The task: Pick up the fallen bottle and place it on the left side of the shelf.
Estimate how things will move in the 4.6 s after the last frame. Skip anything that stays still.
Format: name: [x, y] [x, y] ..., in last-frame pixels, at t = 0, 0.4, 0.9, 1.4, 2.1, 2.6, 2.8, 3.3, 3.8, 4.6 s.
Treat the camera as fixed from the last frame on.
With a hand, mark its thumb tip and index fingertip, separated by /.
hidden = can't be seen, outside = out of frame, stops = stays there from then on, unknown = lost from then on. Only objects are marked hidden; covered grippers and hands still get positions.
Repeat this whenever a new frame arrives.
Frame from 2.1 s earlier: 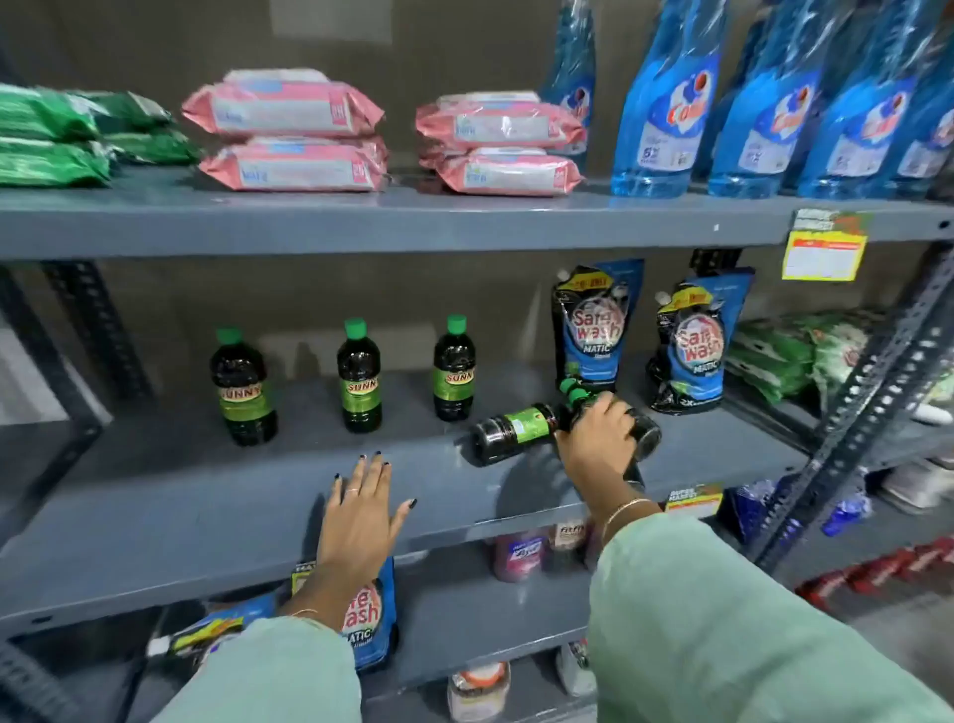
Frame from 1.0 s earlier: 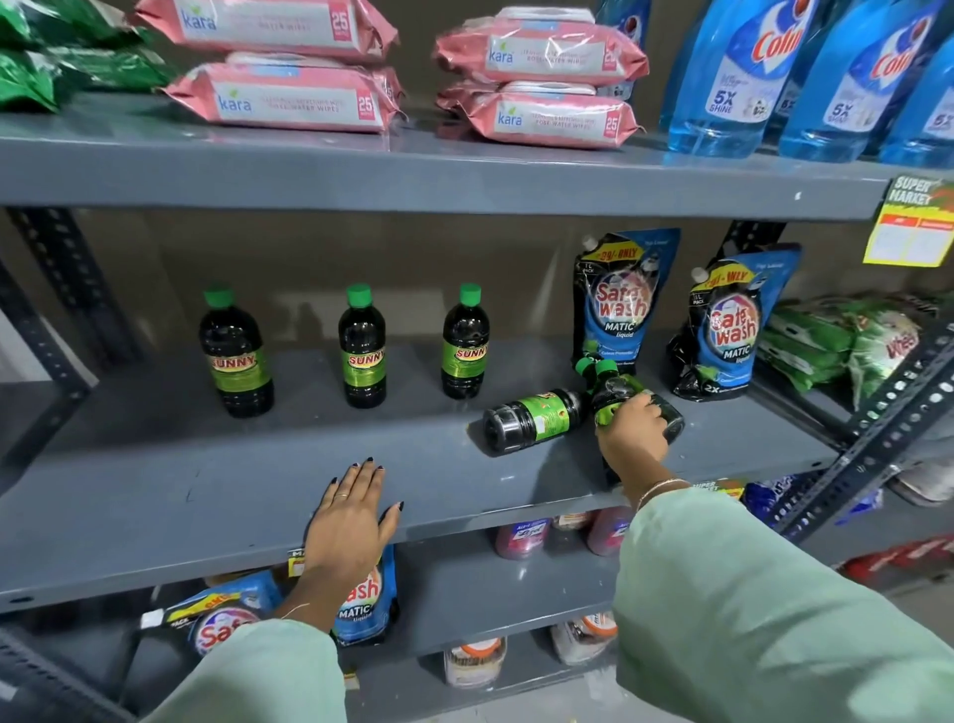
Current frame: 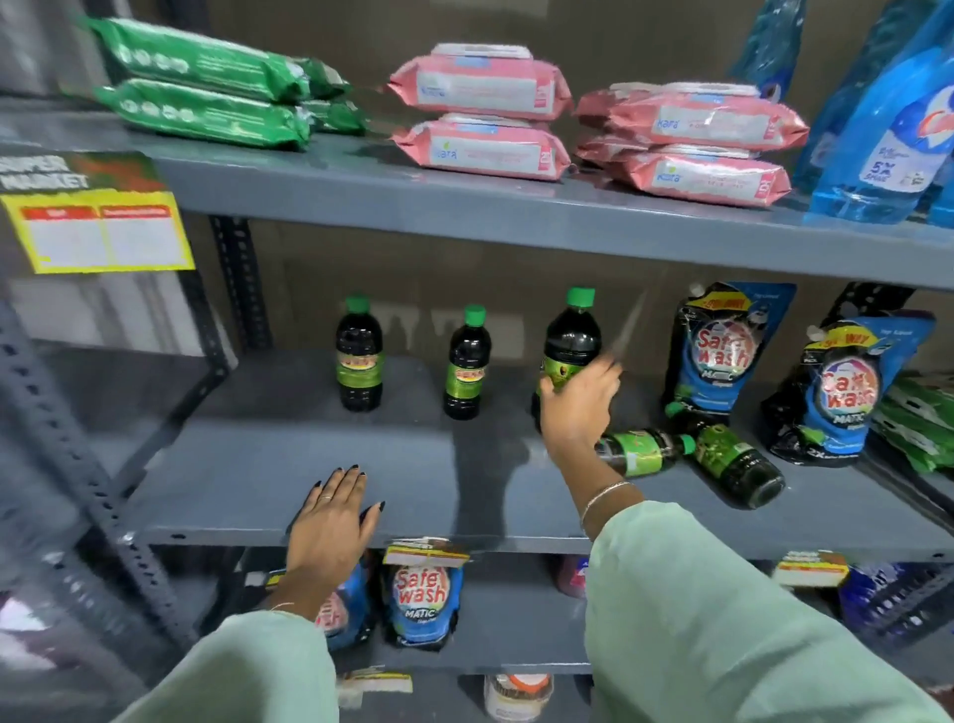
dark Sunny bottle with green cap: [568, 362] [424, 380] [359, 409] [358, 409] [354, 410] stops
left hand: [369, 507]/[347, 495] [283, 497]/[266, 490] [270, 494]/[263, 489] [274, 498]/[266, 476] [277, 505]/[265, 476] [277, 507]/[266, 479] [277, 507]/[266, 480] [275, 506]/[265, 477] [275, 505]/[266, 468] [274, 506]/[267, 467]
right hand: [542, 377]/[600, 352] [397, 396]/[456, 371] [330, 427]/[387, 396] [321, 431]/[384, 404] [327, 453]/[376, 415] [326, 462]/[362, 431] [321, 457]/[368, 431] [321, 461]/[367, 429] [319, 463]/[365, 424] [318, 458]/[360, 422]

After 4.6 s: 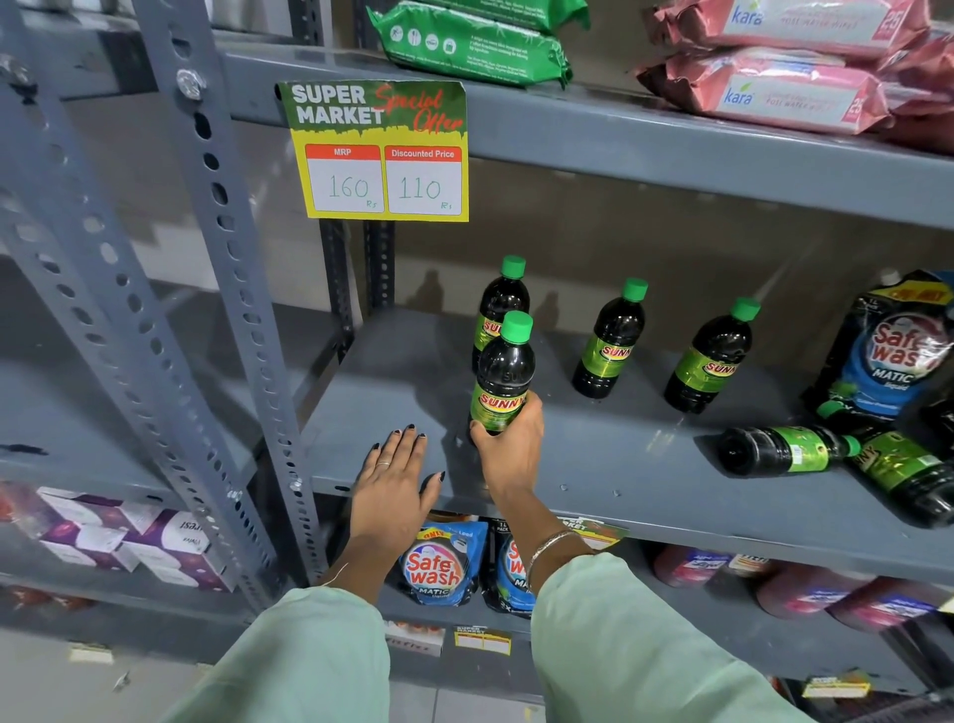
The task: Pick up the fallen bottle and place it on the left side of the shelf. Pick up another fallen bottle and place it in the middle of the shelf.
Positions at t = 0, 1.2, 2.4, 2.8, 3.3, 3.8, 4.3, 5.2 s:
dark Sunny bottle with green cap: [786, 450] [786, 450] [764, 410] [664, 402] [647, 408] [638, 405] stops
left hand: [438, 469]/[420, 429] [587, 491]/[556, 458] [585, 480]/[544, 487] [542, 489]/[505, 494] stops
right hand: [473, 426]/[514, 393] [672, 424]/[709, 414] [726, 414]/[792, 422] [628, 415]/[693, 402] [607, 430]/[672, 409] [604, 439]/[651, 416] [598, 441]/[654, 419] [602, 441]/[646, 420]

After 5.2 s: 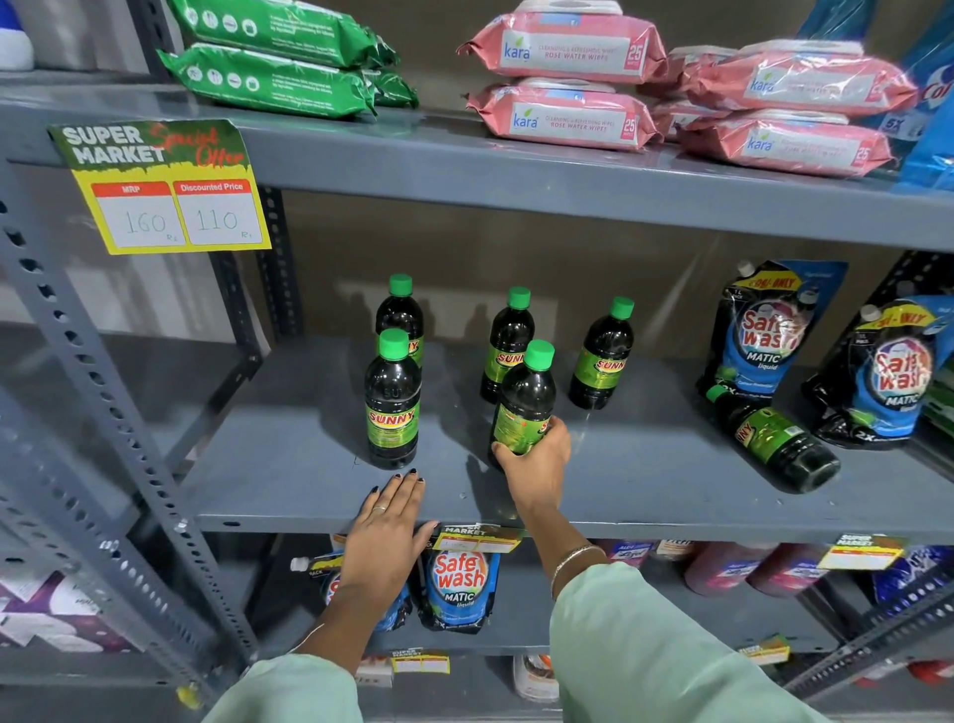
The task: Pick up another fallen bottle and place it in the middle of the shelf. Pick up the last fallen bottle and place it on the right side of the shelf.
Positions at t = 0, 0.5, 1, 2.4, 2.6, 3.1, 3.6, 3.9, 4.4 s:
dark Sunny bottle with green cap: [777, 440] [777, 440] [777, 440] [777, 440] [779, 435] [757, 436] [713, 415] [646, 404] [634, 412]
left hand: [430, 498]/[413, 505] [428, 497]/[413, 506] [429, 497]/[414, 507] [606, 527]/[581, 498] [615, 524]/[577, 494] [622, 503]/[572, 500] [629, 511]/[584, 469] [584, 513]/[570, 464] [572, 510]/[566, 464]
right hand: [497, 446]/[538, 421] [493, 443]/[541, 411] [489, 447]/[536, 419] [682, 438]/[714, 420] [745, 434]/[780, 426] [762, 434]/[789, 424] [697, 426]/[737, 431] [631, 426]/[653, 427] [611, 432]/[653, 427]

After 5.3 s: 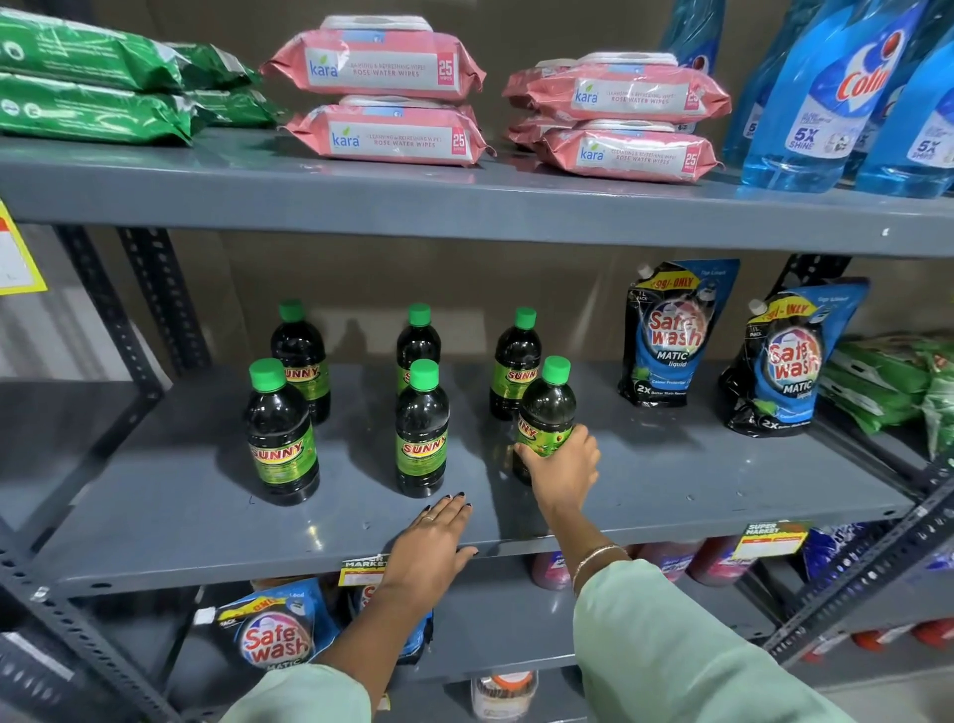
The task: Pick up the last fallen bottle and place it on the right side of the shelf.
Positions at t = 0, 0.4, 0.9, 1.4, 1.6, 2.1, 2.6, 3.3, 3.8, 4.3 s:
dark Sunny bottle with green cap: [544, 420] [543, 418] [542, 416] [542, 415] [542, 414] [543, 418] [543, 418] [543, 417] [545, 430] [550, 444]
left hand: [478, 530]/[474, 482] [478, 529]/[473, 482] [475, 577]/[468, 527] [473, 585]/[466, 532] [479, 541]/[473, 494] [474, 575]/[467, 523] [473, 542]/[468, 496] [385, 539]/[351, 531] [383, 542]/[351, 523] [385, 557]/[353, 511]
right hand: [519, 445]/[563, 437] [504, 441]/[571, 420] [511, 446]/[564, 427] [522, 453]/[560, 429] [503, 439]/[554, 427] [513, 450]/[550, 429] [517, 452]/[552, 433] [512, 446]/[552, 430] [518, 462]/[552, 445] [514, 477]/[559, 460]

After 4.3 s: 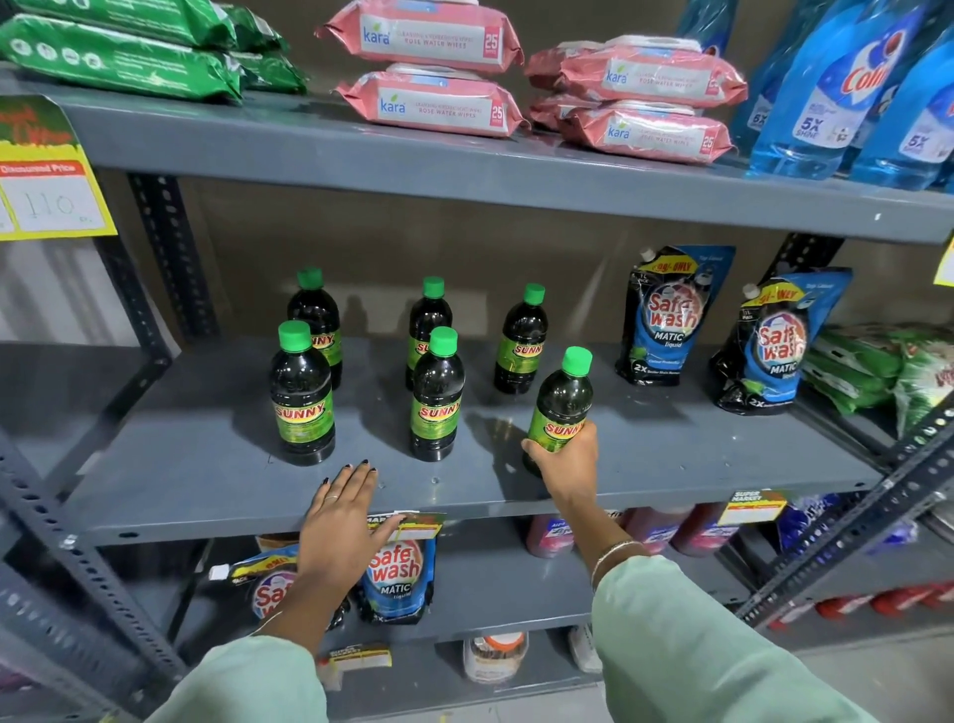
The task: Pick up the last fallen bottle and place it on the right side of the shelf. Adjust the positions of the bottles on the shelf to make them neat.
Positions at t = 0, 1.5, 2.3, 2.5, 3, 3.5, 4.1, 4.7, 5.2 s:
dark Sunny bottle with green cap: [301, 398] [301, 398] [304, 394] [303, 394] [294, 416] [295, 416] [288, 417] stops
dark Sunny bottle with green cap: [437, 397] [439, 418] [436, 421] [436, 421] [436, 421] [436, 421] [436, 421] [436, 421] [427, 415]
left hand: [400, 515]/[368, 473] [315, 510]/[293, 467] [238, 511]/[192, 463] [237, 510]/[191, 463] [237, 512]/[193, 466] [295, 434]/[273, 379] [293, 438]/[278, 393] [437, 412]/[410, 367] [443, 418]/[417, 384]
right hand: [522, 443]/[564, 428] [403, 449]/[463, 411] [268, 437]/[323, 391] [276, 427]/[321, 392] [263, 454]/[310, 409] [278, 485]/[310, 436] [275, 485]/[309, 433] [419, 477]/[473, 452] [403, 472]/[431, 431]

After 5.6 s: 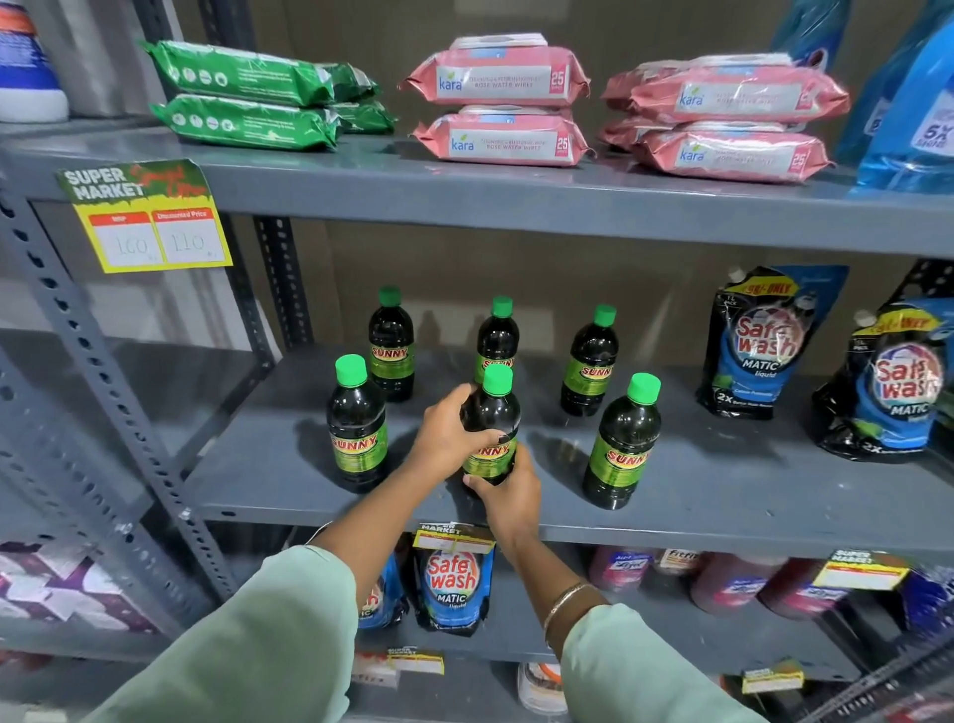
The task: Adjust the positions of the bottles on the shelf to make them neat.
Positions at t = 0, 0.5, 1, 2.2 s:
left hand: [502, 435]/[484, 394] [497, 443]/[490, 400] [475, 393]/[461, 363] [619, 457]/[619, 409]
right hand: [464, 478]/[493, 448] [463, 477]/[502, 457] [566, 503]/[588, 487] [583, 488]/[621, 469]

